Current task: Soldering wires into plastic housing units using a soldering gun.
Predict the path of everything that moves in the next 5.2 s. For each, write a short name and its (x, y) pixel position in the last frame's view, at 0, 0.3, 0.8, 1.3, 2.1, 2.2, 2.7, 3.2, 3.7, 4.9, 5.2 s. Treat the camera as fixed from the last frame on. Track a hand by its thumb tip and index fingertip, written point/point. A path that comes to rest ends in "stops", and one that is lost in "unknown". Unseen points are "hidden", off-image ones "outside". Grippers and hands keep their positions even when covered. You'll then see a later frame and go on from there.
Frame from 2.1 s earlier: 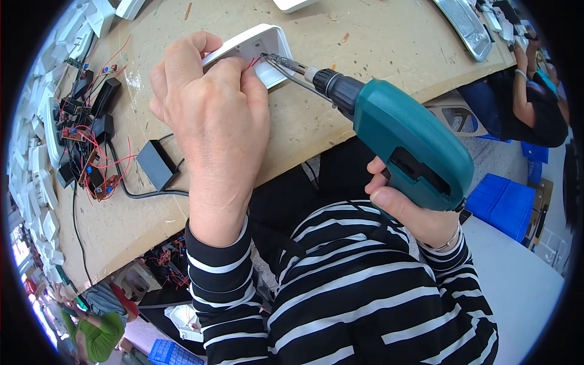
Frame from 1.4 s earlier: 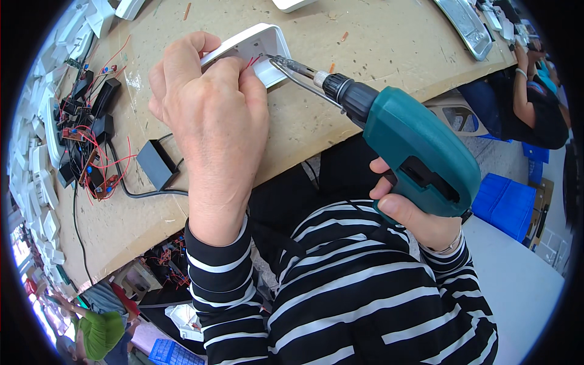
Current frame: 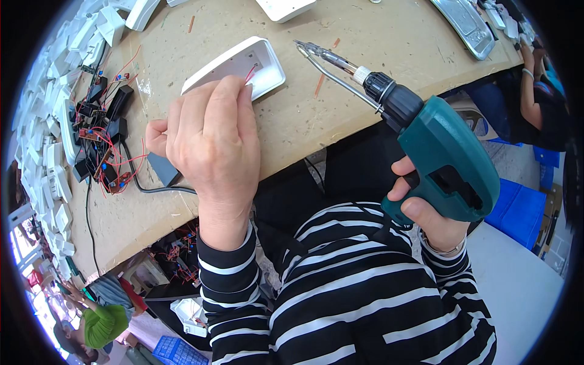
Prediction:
teal soldering gun: (438, 151) (437, 153) (409, 157) (395, 150) (382, 136) (382, 135) (380, 134) (378, 138) (384, 139) stops
black module with circuit board and red wires: (163, 168) (163, 169) (166, 160) stops
left hand: (242, 92)/(241, 84) (239, 91)/(235, 87) (238, 79)/(236, 76) (240, 73)/(238, 75) stops
right hand: (398, 205)/(409, 139) (397, 210)/(408, 144) (373, 206)/(389, 148) (363, 198)/(376, 143) (354, 188)/(365, 134) (354, 188)/(365, 133) (357, 188)/(368, 130) stops

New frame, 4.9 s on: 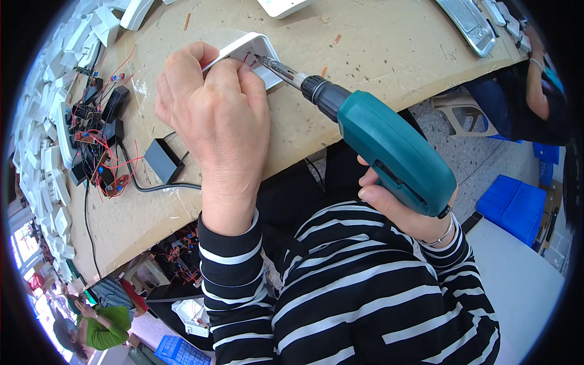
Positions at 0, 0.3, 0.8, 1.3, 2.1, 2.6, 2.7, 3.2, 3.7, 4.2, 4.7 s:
teal soldering gun: (386, 142) (387, 139) (386, 140) (381, 135) (421, 159) (435, 146) (436, 145) (444, 147) (472, 144) (478, 105) (481, 105)
white plastic housing: (242, 57) (242, 57) (242, 57) (243, 56) (244, 57) (246, 58) (245, 58) (245, 61) (129, 65) (132, 324) hidden
black module with circuit board and red wires: (163, 161) (163, 160) (163, 159) (164, 160) (163, 160) (163, 161) (163, 162) (164, 159) (181, 120) (172, 322) hidden
left hand: (240, 71)/(234, 70) (239, 71)/(233, 70) (240, 70)/(235, 69) (241, 70)/(235, 71) (241, 70)/(236, 69) (240, 71)/(235, 66) (239, 71)/(234, 67) (240, 78)/(226, 54) (165, 72)/(119, 66) (135, 335)/(125, 318) (137, 310)/(126, 302)
right hand: (361, 194)/(373, 135) (360, 191)/(373, 132) (360, 192)/(374, 134) (358, 190)/(371, 132) (378, 202)/(397, 144) (393, 206)/(406, 133) (395, 203)/(407, 131) (405, 200)/(425, 127) (435, 190)/(455, 122) (455, 143)/(456, 85) (454, 145)/(456, 83)

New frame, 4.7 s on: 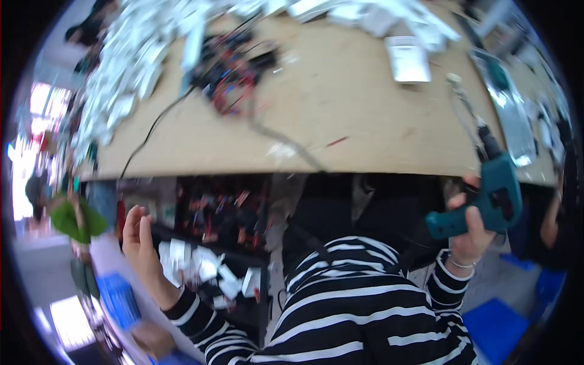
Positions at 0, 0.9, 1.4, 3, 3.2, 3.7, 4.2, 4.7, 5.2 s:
teal soldering gun: (496, 187) (501, 203) (502, 204) (420, 150) (415, 139) (415, 136) (442, 136) (446, 158) (441, 155)
white plastic housing: (408, 59) (371, 109) (359, 107) stops
black module with circuit board and red wires: hidden hidden hidden (323, 108) (334, 120) (341, 121) (316, 122) stops
left hand: (143, 217)/(137, 204) (357, 99)/(367, 87) (276, 87)/(275, 74) (313, 84)/(322, 67) (322, 98)/(330, 80) (331, 104)/(337, 86) (376, 143)/(384, 131) (375, 146)/(389, 135) (377, 153)/(390, 144)
right hand: (471, 208)/(486, 171) (481, 213)/(496, 187) (479, 217)/(498, 189) (420, 182)/(391, 124) (419, 174)/(379, 119) (410, 167)/(382, 121) (448, 167)/(411, 118) (434, 178)/(423, 144) (419, 178)/(414, 139)

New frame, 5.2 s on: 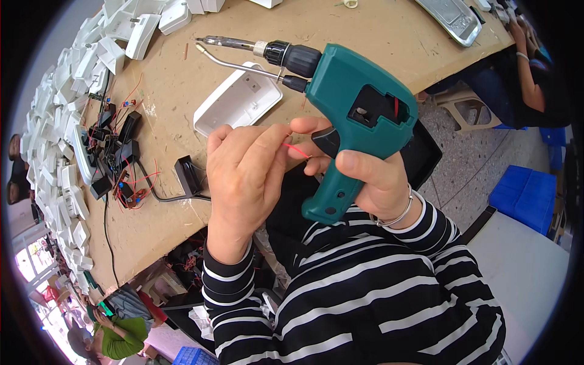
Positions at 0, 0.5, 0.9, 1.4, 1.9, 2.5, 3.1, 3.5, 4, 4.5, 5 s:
teal soldering gun: (358, 100) (356, 97) (355, 92) (381, 116) (378, 102) (385, 94) (400, 113) (390, 116) (454, 127) (437, 162) (410, 153)
white plastic housing: (237, 100) (237, 100) (237, 100) (237, 100) (237, 100) (237, 100) (237, 100) (237, 100) (237, 100) (243, 97) (246, 90)
black module with circuit board and red wires: (188, 175) (189, 178) (188, 183) (186, 180) (188, 182) (189, 182) (189, 179) (189, 179) (173, 180) (175, 185) (174, 176)
left hand: (280, 144)/(286, 128) (285, 179)/(289, 173) (285, 188)/(290, 181) (285, 167)/(286, 159) (276, 153)/(280, 142) (284, 157)/(282, 141) (288, 157)/(287, 149) (290, 162)/(288, 154) (254, 140)/(254, 129) (244, 120)/(242, 119) (241, 111)/(241, 112)
right hand: (339, 153)/(312, 101) (312, 163)/(319, 96) (312, 167)/(308, 94) (316, 180)/(319, 129) (324, 162)/(332, 103) (324, 159)/(325, 103) (330, 162)/(331, 110) (328, 155)/(328, 126) (388, 171)/(414, 99) (406, 206)/(405, 158) (387, 196)/(389, 141)

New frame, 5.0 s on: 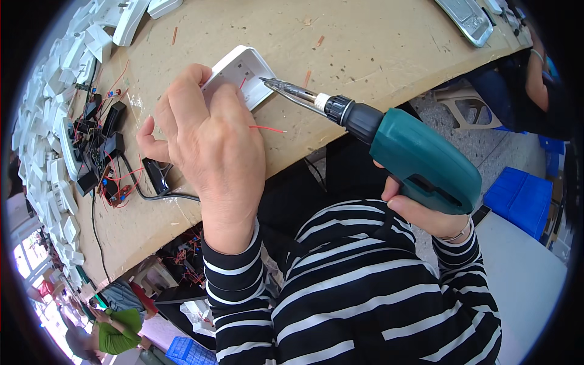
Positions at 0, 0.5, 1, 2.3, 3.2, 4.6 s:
teal soldering gun: (416, 155) (412, 149) (406, 147) (392, 133) (385, 134) (387, 139)
left hand: (231, 102)/(231, 103) (227, 95)/(221, 89) (230, 95)/(226, 101) (237, 94)/(230, 98) stops
right hand: (388, 200)/(394, 140) (383, 195)/(387, 136) (380, 197)/(381, 137) (371, 186)/(373, 155) (375, 188)/(376, 125) (371, 196)/(376, 130)

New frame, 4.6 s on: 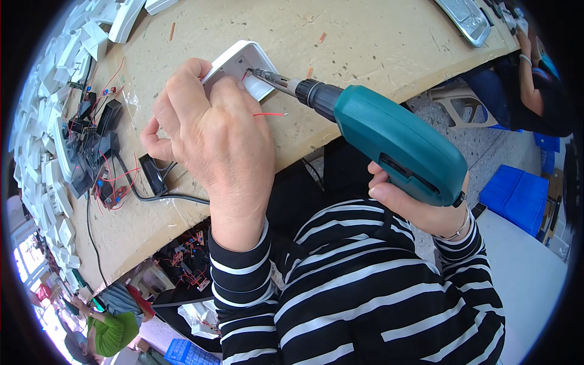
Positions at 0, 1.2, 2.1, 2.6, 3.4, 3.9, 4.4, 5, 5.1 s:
teal soldering gun: (391, 137) (444, 153) (420, 148) (418, 143) (402, 128) (390, 119) (394, 125) (390, 124) (389, 125)
left hand: (236, 90)/(232, 98) (234, 91)/(232, 98) (232, 88)/(230, 91) (224, 84)/(227, 92) (227, 86)/(229, 90) stops
right hand: (374, 194)/(379, 127) (405, 210)/(407, 156) (394, 198)/(393, 149) (390, 195)/(391, 145) (377, 181)/(377, 138) (371, 173)/(372, 123) (373, 178)/(374, 124) (374, 174)/(375, 117) (374, 173)/(374, 117)

